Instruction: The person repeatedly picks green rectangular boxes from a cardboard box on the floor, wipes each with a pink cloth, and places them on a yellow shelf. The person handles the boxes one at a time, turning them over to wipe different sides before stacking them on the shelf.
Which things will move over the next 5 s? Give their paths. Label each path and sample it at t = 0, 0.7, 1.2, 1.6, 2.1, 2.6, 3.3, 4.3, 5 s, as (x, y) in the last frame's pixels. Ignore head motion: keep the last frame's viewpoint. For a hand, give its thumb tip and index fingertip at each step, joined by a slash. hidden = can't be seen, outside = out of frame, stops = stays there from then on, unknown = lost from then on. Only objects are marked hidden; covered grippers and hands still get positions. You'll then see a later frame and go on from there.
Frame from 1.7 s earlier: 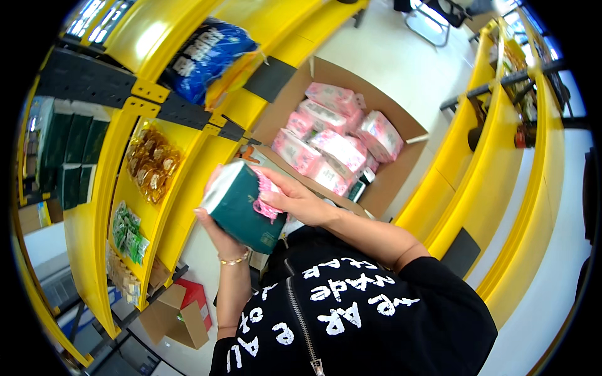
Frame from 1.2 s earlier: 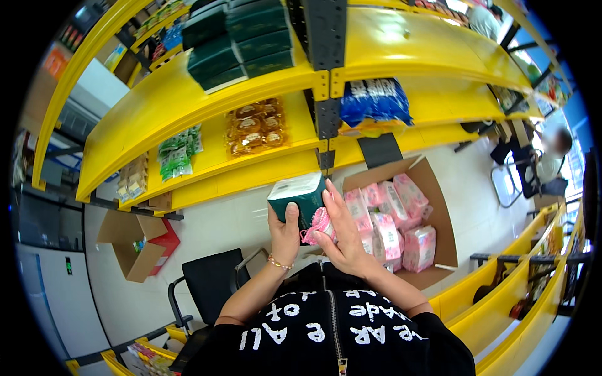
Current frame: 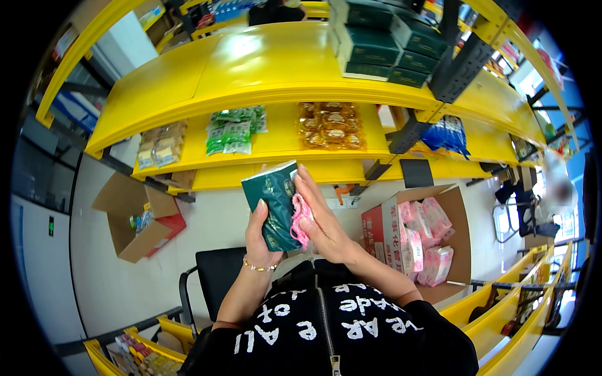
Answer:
dark green tissue pack: (275, 206) (312, 193) (352, 169) (367, 189) (338, 196) (335, 195) (329, 179) (336, 183) (338, 174)
pink cloth: (301, 221) (344, 194) (377, 202) (395, 178) (352, 186) (363, 183) (377, 228) (371, 208) (380, 214)
left hand: (259, 200)/(271, 177) (281, 187)/(304, 168) (329, 165)/(334, 158) (364, 187)/(346, 164) (345, 205)/(332, 181) (337, 203)/(318, 185) (299, 177)/(305, 165) (285, 187)/(299, 170) (301, 191)/(296, 168)
right hand: (300, 220)/(297, 179) (344, 193)/(333, 171) (372, 207)/(383, 165) (401, 173)/(385, 153) (353, 187)/(346, 159) (359, 183)/(348, 167) (371, 213)/(367, 190) (360, 209)/(371, 166) (373, 213)/(371, 172)

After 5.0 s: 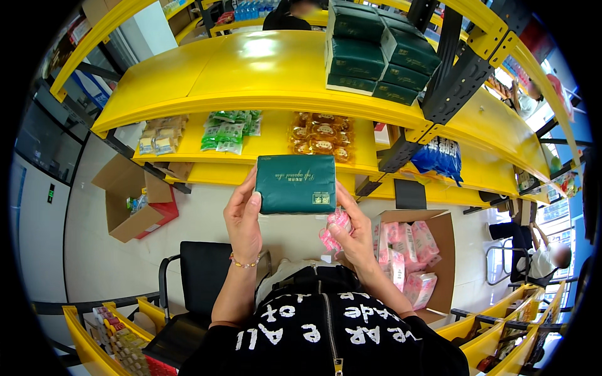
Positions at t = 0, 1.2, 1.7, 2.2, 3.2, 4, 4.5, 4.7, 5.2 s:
dark green tissue pack: (296, 184) (292, 238) (329, 222) (380, 180) (362, 43) stops
pink cloth: (335, 230) (359, 231) (360, 242) (396, 219) (379, 80) (370, 85) (369, 99) (367, 114) (368, 227)
left hand: (256, 196)/(258, 173) (282, 204)/(285, 175) (283, 195)/(295, 180) (355, 213)/(337, 179) (335, 63)/(325, 47) (340, 56)/(327, 42) (342, 60)/(325, 45) (340, 64)/(319, 46) (323, 167)/(303, 140)
right hand: (328, 228)/(332, 187) (353, 221)/(341, 206) (362, 210)/(349, 202) (394, 207)/(397, 182) (381, 72)/(389, 62) (369, 78)/(380, 67) (367, 93)/(376, 82) (366, 108)/(374, 98) (370, 220)/(372, 217)

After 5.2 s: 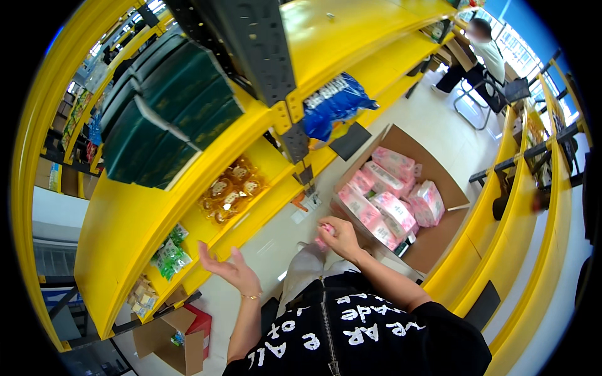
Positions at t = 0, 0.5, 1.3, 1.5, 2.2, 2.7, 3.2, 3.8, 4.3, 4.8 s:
pink cloth: (325, 235) (410, 263) (393, 260) (399, 258) (422, 249) (375, 250) (327, 288) (254, 307) (255, 308) (280, 297)
dark green tissue pack: (403, 247) (403, 247) (398, 253) (398, 256) (421, 240) (350, 238) (290, 287) (251, 301) (244, 300) (261, 271)
left hand: (234, 248)/(200, 246) (381, 257)/(356, 242) (354, 281)/(339, 269) (350, 285)/(334, 273) (376, 269)/(354, 259) (350, 274)/(318, 263) (267, 319)/(260, 280) (235, 320)/(233, 284) (234, 313)/(231, 289) (251, 289)/(251, 264)
right hand: (320, 229)/(321, 222) (411, 257)/(411, 257) (394, 254)/(404, 249) (396, 253)/(404, 250) (422, 238)/(428, 235) (365, 227)/(362, 227) (304, 275)/(293, 253) (254, 304)/(234, 283) (250, 302)/(225, 281) (269, 292)/(247, 274)

